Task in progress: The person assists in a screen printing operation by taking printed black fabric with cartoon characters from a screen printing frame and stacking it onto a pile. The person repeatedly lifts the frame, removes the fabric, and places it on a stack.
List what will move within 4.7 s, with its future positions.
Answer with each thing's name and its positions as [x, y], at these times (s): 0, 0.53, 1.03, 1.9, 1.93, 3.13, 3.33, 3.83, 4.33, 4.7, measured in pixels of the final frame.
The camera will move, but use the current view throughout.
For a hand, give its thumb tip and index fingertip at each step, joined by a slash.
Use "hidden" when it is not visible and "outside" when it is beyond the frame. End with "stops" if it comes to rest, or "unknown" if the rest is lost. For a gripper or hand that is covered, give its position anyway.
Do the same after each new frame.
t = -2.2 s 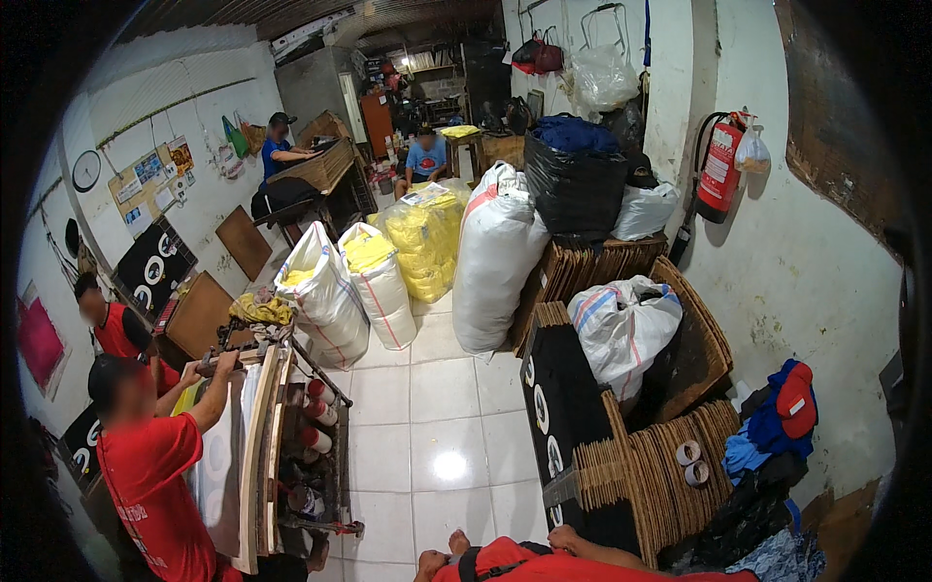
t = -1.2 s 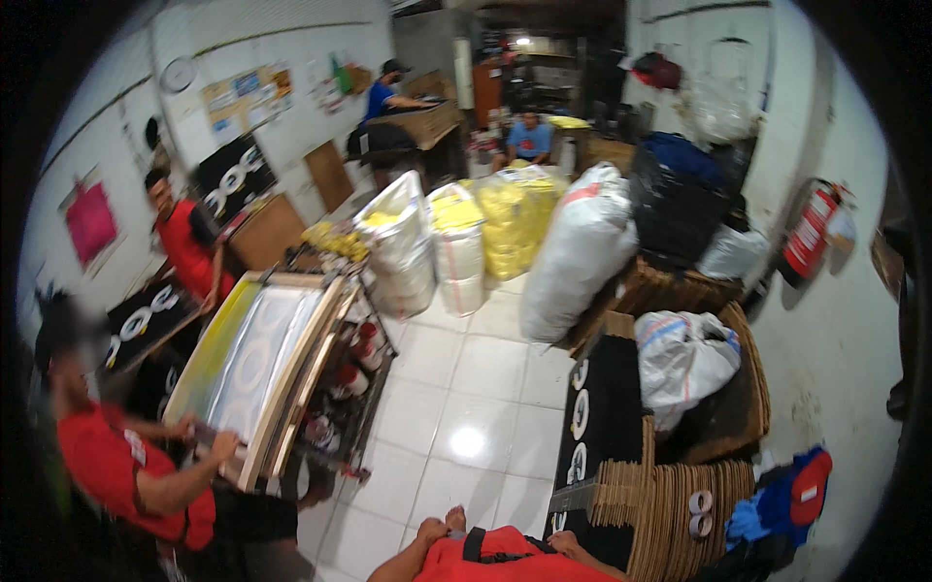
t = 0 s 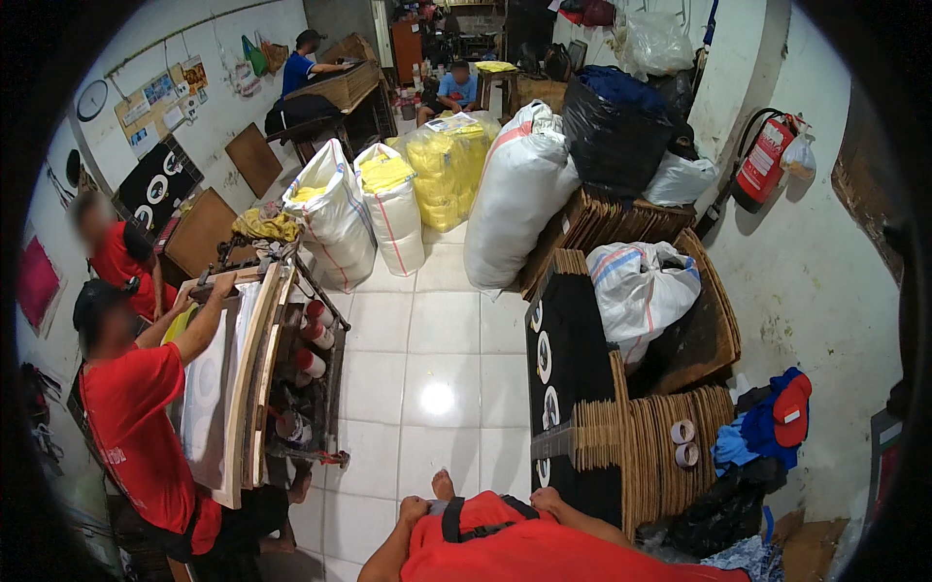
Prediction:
board with black cartoon-printed fabric: hidden hidden hidden hidden hidden [241, 376] [241, 376] [241, 376] [230, 372] [205, 352]
left hand: [429, 504]/[425, 507] [429, 504]/[424, 507] [431, 501]/[426, 504] [432, 501]/[426, 504] [432, 501]/[425, 504] [292, 489]/[292, 492] [310, 483]/[310, 485] [316, 492]/[317, 495] [260, 482]/[258, 485] [246, 480]/[243, 481]
right hand: [531, 502]/[531, 499] [530, 492]/[529, 494] [530, 492]/[531, 492] [536, 488]/[530, 490] [535, 489]/[530, 490] [444, 442]/[446, 444] [413, 431]/[413, 429] [480, 486]/[483, 486] [383, 436]/[383, 436] [258, 393]/[262, 393]

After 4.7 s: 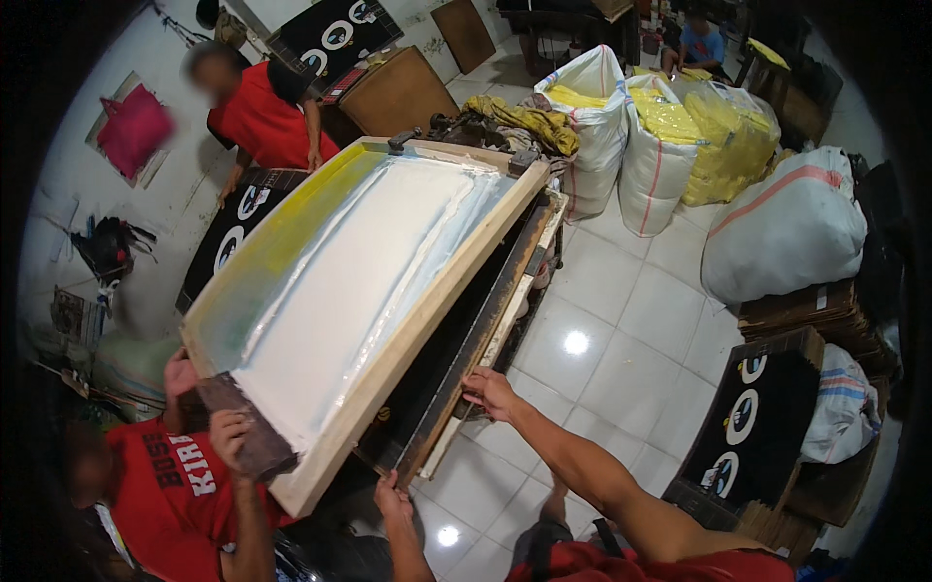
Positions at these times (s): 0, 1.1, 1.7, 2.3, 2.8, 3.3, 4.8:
board with black cartoon-printed fabric: [437, 356] [739, 530] [855, 502] hidden [761, 544] [725, 532] [763, 428]
left hand: [395, 474]/[389, 473] [478, 406]/[444, 370] unknown
right hand: [465, 377]/[469, 375] outside/[722, 561] outside unknown

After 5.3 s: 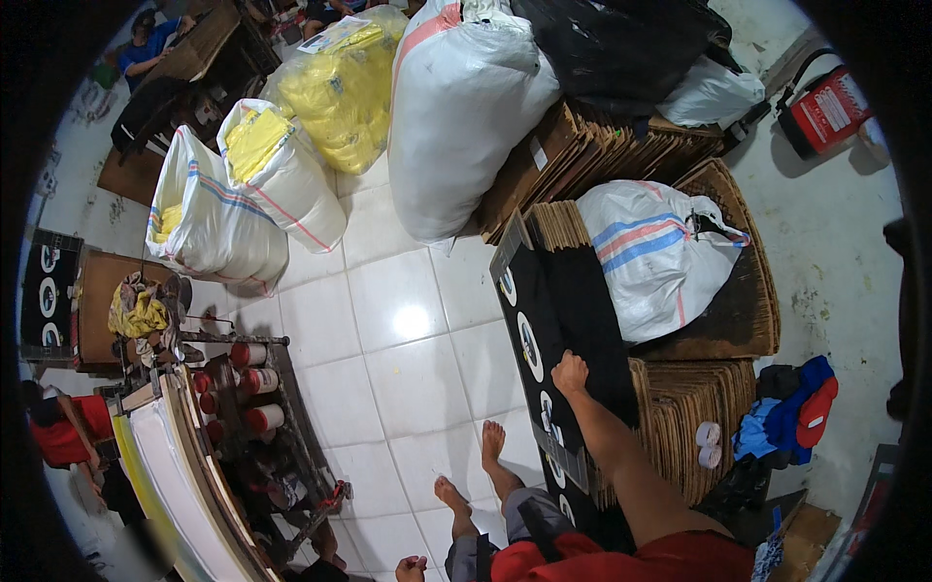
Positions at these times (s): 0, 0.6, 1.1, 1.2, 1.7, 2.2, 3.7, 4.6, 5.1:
left hand: [422, 559]/[418, 560] [425, 558]/[422, 558] [404, 555]/[401, 556] [399, 558]/[396, 558] [378, 539]/[375, 539] [366, 543]/[364, 543] outside [390, 578]/[392, 581] [404, 574]/[406, 576]
right hand: [561, 366]/[568, 360] [574, 368]/[586, 359] [602, 465]/[606, 464] [601, 475]/[603, 476] [589, 481]/[589, 472] [587, 483]/[589, 475] [552, 543]/[557, 540] [486, 538]/[486, 533] [537, 538]/[538, 537]

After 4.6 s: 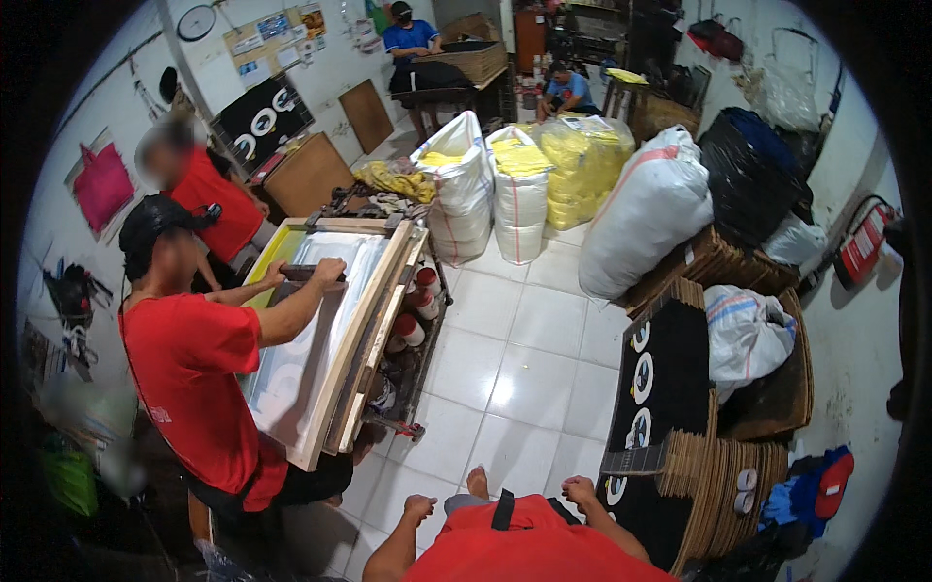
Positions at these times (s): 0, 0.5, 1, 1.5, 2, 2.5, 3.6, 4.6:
board with black cartoon-printed fabric: hidden hidden hidden hidden hidden hidden [361, 356] [453, 339]
left hand: [438, 500]/[434, 506] [462, 496]/[459, 503] [452, 506]/[448, 513] [442, 499]/[441, 505] [422, 489]/[420, 495] [427, 484]/[426, 491] [325, 448]/[326, 452] [282, 429]/[279, 432]
right hand: [565, 487]/[565, 485] [596, 516]/[596, 518] [586, 487]/[584, 486] [591, 494]/[589, 494] [570, 479]/[567, 478] [576, 481]/[573, 481] [399, 399]/[399, 399] [548, 442]/[545, 420]

